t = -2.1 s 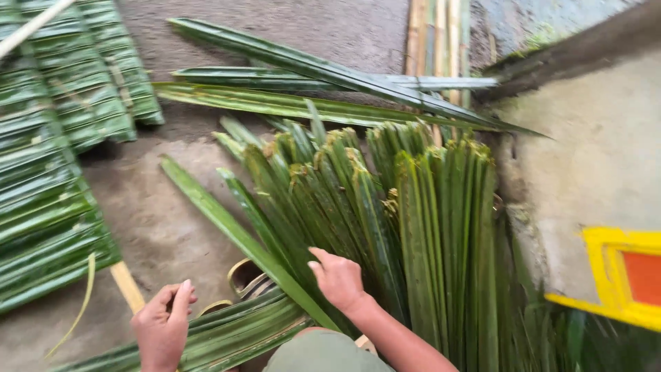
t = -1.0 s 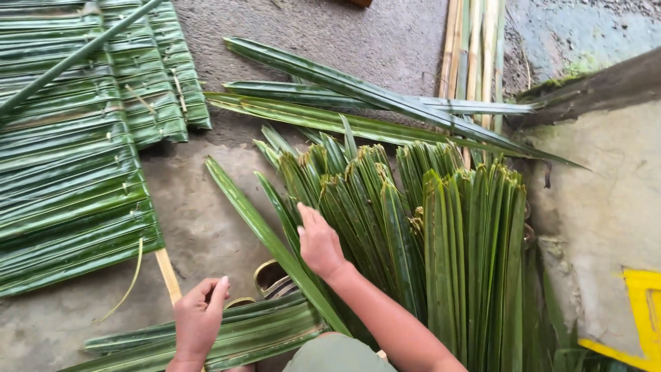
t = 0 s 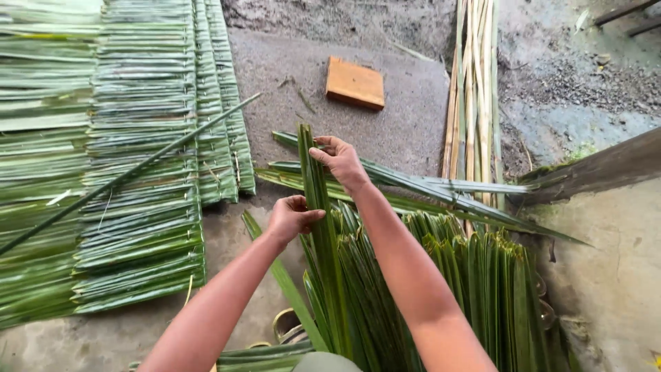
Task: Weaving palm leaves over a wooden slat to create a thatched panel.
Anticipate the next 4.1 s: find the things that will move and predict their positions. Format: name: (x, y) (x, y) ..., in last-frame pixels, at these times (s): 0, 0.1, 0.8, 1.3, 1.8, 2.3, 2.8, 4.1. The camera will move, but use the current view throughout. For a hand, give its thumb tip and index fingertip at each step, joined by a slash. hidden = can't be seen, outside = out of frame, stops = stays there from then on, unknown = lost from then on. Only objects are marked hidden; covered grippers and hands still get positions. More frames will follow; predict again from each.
long green palm leaf: (324, 243) (324, 234) (327, 226) (380, 197) (318, 250) (263, 282) (282, 261) (248, 260)
long green palm leaf: hidden hidden (295, 232) (303, 254) (276, 242) stops
long green palm leaf: (286, 284) (286, 284) (286, 284) (286, 284) (286, 284) (295, 285) (292, 256) (244, 258)
left hand: (324, 214)/(316, 206) (322, 203)/(314, 196) (293, 194)/(283, 189) (298, 203)/(291, 189) (302, 186)/(294, 183) (235, 237)/(221, 233) (267, 219)/(259, 220) (201, 224)/(187, 242)
right hand: (312, 150)/(315, 141) (316, 155)/(320, 149) (318, 215)/(317, 210) (375, 186)/(374, 178) (304, 219)/(311, 230) (272, 257)/(274, 238) (286, 234)/(283, 224) (245, 262)/(251, 256)

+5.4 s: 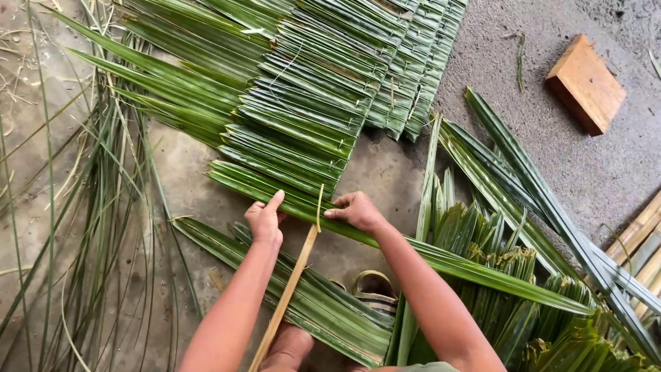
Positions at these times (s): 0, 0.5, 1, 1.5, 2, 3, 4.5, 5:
long green palm leaf: (387, 240) (390, 239) (390, 240) (390, 240) (386, 239) (387, 240) (382, 224) (248, 189)
long green palm leaf: (387, 238) (390, 237) (390, 238) (390, 238) (386, 237) (388, 238) (382, 222) (250, 183)
left hand: (282, 194)/(269, 208) (272, 191)/(262, 204) (317, 205)/(308, 213) (316, 206)/(309, 210) (314, 207)/(306, 215) (316, 207)/(302, 221) (312, 200)/(328, 226) (216, 174)/(194, 176)
right hand: (327, 214)/(331, 209) (321, 213)/(329, 210) (319, 215)/(327, 211) (320, 214)/(327, 210) (336, 230)/(337, 213) (335, 223)/(335, 212) (315, 206)/(319, 206) (316, 206)/(321, 205)

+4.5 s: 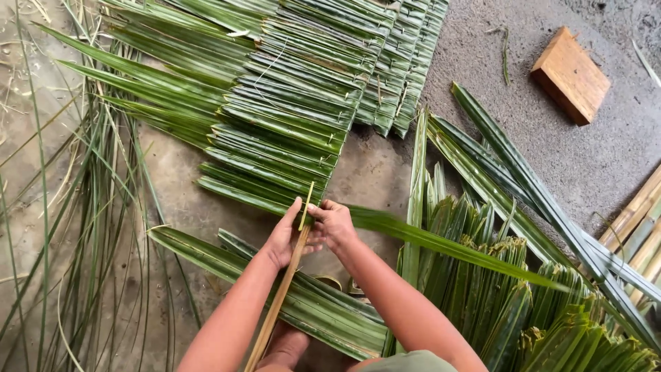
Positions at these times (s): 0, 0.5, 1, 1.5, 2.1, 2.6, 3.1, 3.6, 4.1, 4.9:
long green palm leaf: (372, 220) (238, 190) (207, 188) (207, 191) (205, 192) (212, 190) (214, 186) stops
long green palm leaf: (372, 218) (240, 185) (217, 185) (215, 187) (213, 188) (217, 186) (220, 182) stops
left hand: (302, 199)/(319, 224) (205, 177)/(184, 179) (306, 200)/(292, 213) (299, 203)/(290, 214) (301, 202)/(290, 216) (304, 196)/(292, 215) (310, 195)/(297, 213) (308, 196)/(291, 216) stops
right hand: (305, 206)/(310, 205) (306, 205)/(312, 204) (308, 206)/(313, 202) (316, 198)/(330, 194) (326, 202)/(324, 197) (315, 221)/(309, 226) (315, 216)/(315, 213) (323, 218)/(321, 214) (326, 206)/(327, 203) (330, 203)/(330, 197)

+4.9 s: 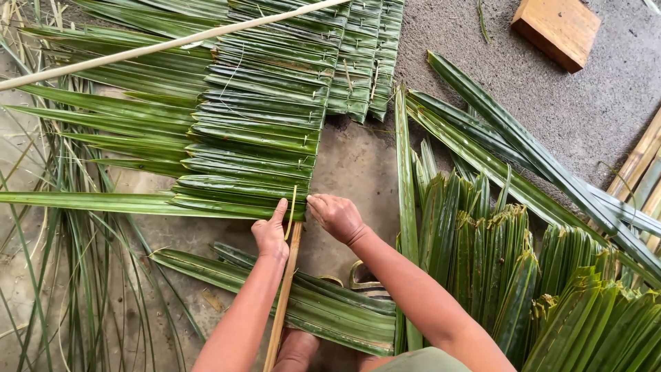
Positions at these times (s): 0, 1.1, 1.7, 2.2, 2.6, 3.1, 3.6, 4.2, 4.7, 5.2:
long green palm leaf: (186, 206) (188, 201) (181, 202) (173, 200) (168, 196) (170, 199) (171, 198) (166, 195) (171, 202) (172, 197)
long green palm leaf: (192, 202) (194, 196) (188, 199) (181, 196) stops
left hand: (288, 200)/(273, 225) (290, 201)/(278, 217) (289, 200)/(282, 210) (287, 198)/(277, 203) (285, 199)/(275, 203) (286, 203)/(277, 218) (268, 204)/(268, 220) (256, 203)/(251, 213) (256, 204)/(246, 214) (259, 202)/(257, 211)
right hand: (310, 204)/(309, 199) (305, 219)/(305, 212) (289, 188)/(297, 185) (293, 196)/(298, 189) (288, 198)/(295, 186) stops

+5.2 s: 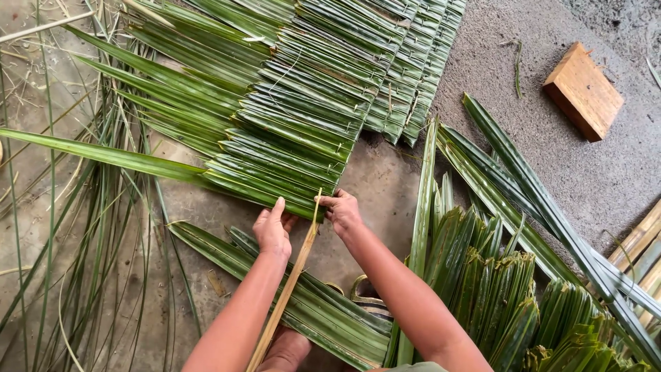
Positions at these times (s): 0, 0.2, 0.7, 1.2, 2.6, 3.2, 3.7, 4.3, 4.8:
long green palm leaf: (205, 177) (203, 176) (207, 179) (209, 173) (209, 175) (209, 176) (206, 177) (220, 176) (216, 178)
long green palm leaf: (213, 175) (211, 174) (215, 175) (217, 171) (217, 173) (216, 173) (214, 175) (228, 175) (224, 176)
palm thatch panel on a wooden slat: (315, 89) (313, 90) (310, 89) (314, 86) (312, 89) (312, 89) (311, 89) (333, 91) (331, 92)
thin yellow-green stitching strip: (317, 207) (317, 207) (317, 207) (326, 178) (324, 199) (319, 203) (317, 201) (321, 197) (312, 200)
left hand: (283, 200)/(279, 208) (314, 197)/(302, 209) (317, 196)/(295, 212) (317, 196)/(298, 210) (317, 194)/(304, 206) (317, 194)/(303, 205) (319, 195)/(308, 203) (321, 192)/(302, 209) (319, 195)/(303, 210)
right hand: (313, 201)/(324, 192) (314, 201)/(324, 193) (346, 211)/(351, 204) (324, 185)/(311, 182) (322, 192)/(327, 192) (324, 196)/(324, 199) (324, 199)/(322, 198) (329, 199)/(331, 202) (332, 205)/(334, 209)

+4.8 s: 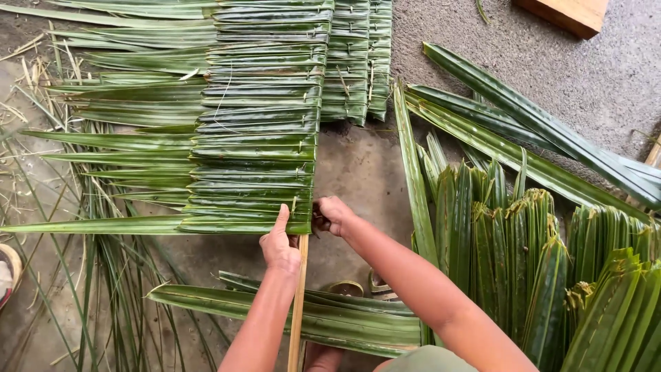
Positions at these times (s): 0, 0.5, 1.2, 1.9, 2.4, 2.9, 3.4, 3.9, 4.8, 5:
long green palm leaf: (181, 223) (184, 225) (186, 223) (188, 224) (187, 223) (189, 219) (194, 212) (183, 222) (201, 199) (200, 191)
long green palm leaf: (189, 219) (193, 221) (194, 219) (195, 220) (194, 219) (196, 215) (200, 208) (190, 218) (208, 196) (206, 188)
palm thatch panel on a wooden slat: (262, 101) (264, 106) (263, 104) (259, 108) (255, 104) (257, 101) (256, 103) (261, 88) (263, 71) (263, 70)
thin yellow-green stitching strip: (294, 207) (297, 207) (299, 206) (292, 212) (286, 212) (290, 232) (294, 234) (288, 248) (291, 209) (291, 197)
left hand: (287, 205)/(281, 223) (290, 203)/(283, 221) (293, 207)/(283, 220) (294, 205)/(292, 217) (292, 205)/(293, 217) (298, 205)/(291, 212) (297, 203)/(294, 214) (280, 226)/(313, 244) (286, 203)/(310, 219) (287, 197)/(307, 211)
right hand: (311, 207)/(313, 210) (308, 210)/(316, 211) (312, 216)/(315, 214) (284, 236)/(284, 238) (285, 235)/(273, 232) (294, 230)/(294, 255) (299, 235)/(300, 257) (316, 202)/(316, 196) (352, 244)/(346, 234) (386, 246)/(388, 232)

